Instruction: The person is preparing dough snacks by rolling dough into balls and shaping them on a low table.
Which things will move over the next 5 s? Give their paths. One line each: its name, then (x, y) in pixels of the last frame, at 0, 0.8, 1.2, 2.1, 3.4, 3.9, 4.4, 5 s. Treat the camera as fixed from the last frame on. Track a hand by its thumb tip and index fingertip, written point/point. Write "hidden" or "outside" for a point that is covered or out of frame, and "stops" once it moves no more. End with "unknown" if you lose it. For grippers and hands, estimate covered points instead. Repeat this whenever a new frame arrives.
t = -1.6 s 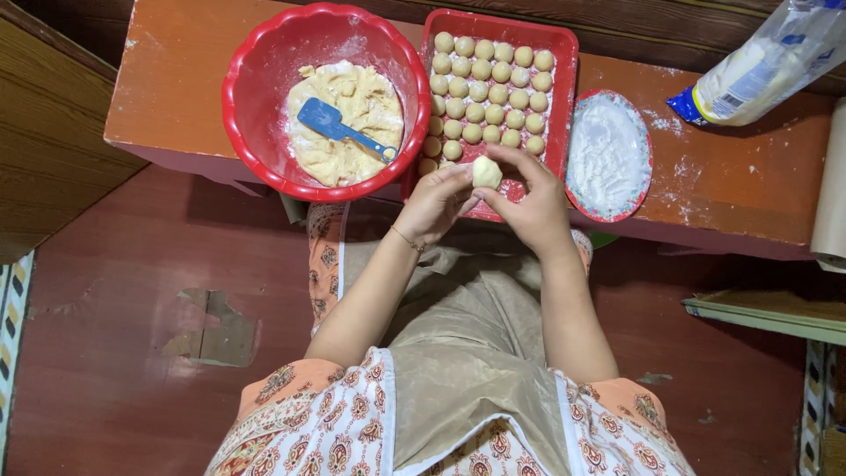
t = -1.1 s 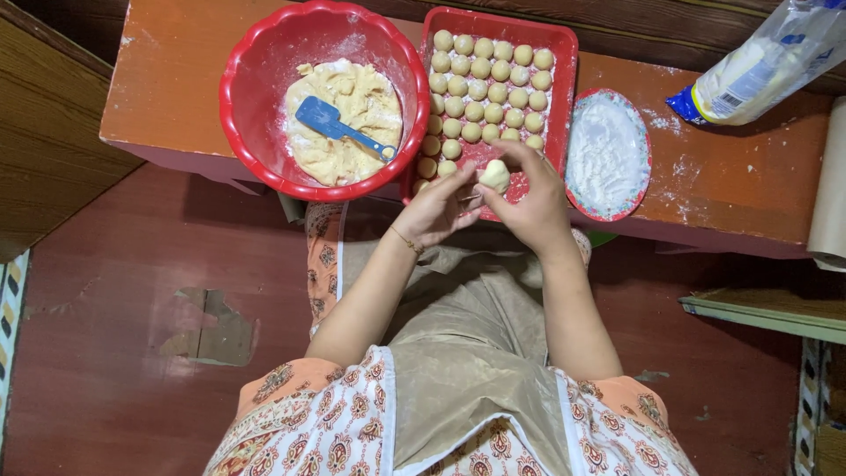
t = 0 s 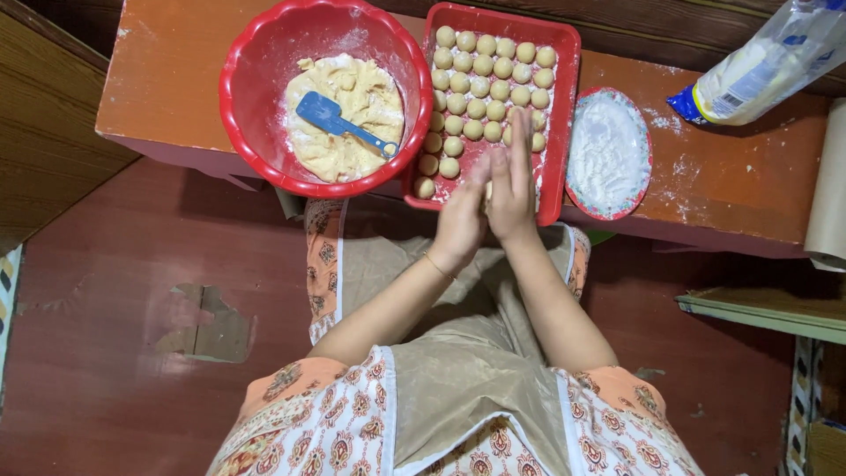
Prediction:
pale yellow dough ball: (489, 193) hidden hidden (520, 203) (517, 223) (495, 224) (489, 230) (514, 232)
left hand: (482, 178)/(495, 157) (471, 164)/(479, 123) (477, 170)/(473, 123) (508, 192)/(524, 148) (475, 199)/(503, 121) (449, 183)/(497, 122) (445, 186)/(475, 107) (503, 244)/(522, 145)
right hand: (497, 152)/(513, 111) (525, 175)/(539, 127) (486, 207)/(486, 152) (553, 166)/(572, 113) (558, 217)/(586, 125) (510, 231)/(544, 149) (527, 245)/(517, 157) (535, 214)/(532, 160)

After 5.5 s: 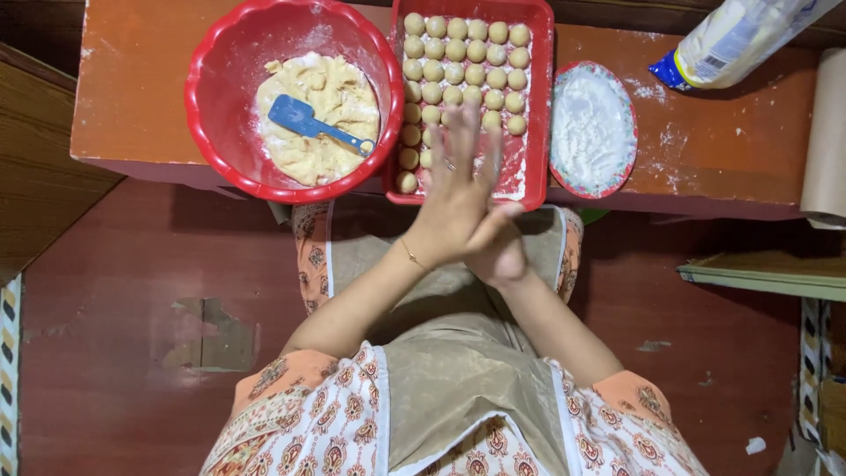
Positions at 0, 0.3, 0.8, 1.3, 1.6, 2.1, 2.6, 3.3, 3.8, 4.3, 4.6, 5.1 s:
pale yellow dough ball: (477, 225) (470, 224) (459, 223) (486, 235) (468, 235) (494, 240) (496, 221) (465, 223) (487, 226) (486, 220) (477, 228) (461, 223)
left hand: (526, 218)/(506, 136) (518, 242)/(516, 168) (453, 173)/(447, 112) (482, 202)/(480, 151) (471, 186)/(458, 127) (488, 210)/(490, 162) (487, 203)/(497, 157) (446, 159)/(473, 128) (454, 179)/(496, 136) (448, 168)/(500, 131) (458, 162)/(516, 153) (460, 165)/(497, 137)
right hand: (546, 167)/(499, 140) (511, 198)/(493, 167) (480, 226)/(482, 161) (509, 216)/(523, 143) (486, 244)/(496, 171) (523, 220)/(553, 140) (518, 196)/(550, 115) (485, 237)/(481, 157) (494, 231)/(500, 154) (475, 236)/(494, 156) (505, 253)/(492, 160) (443, 245)/(464, 198)

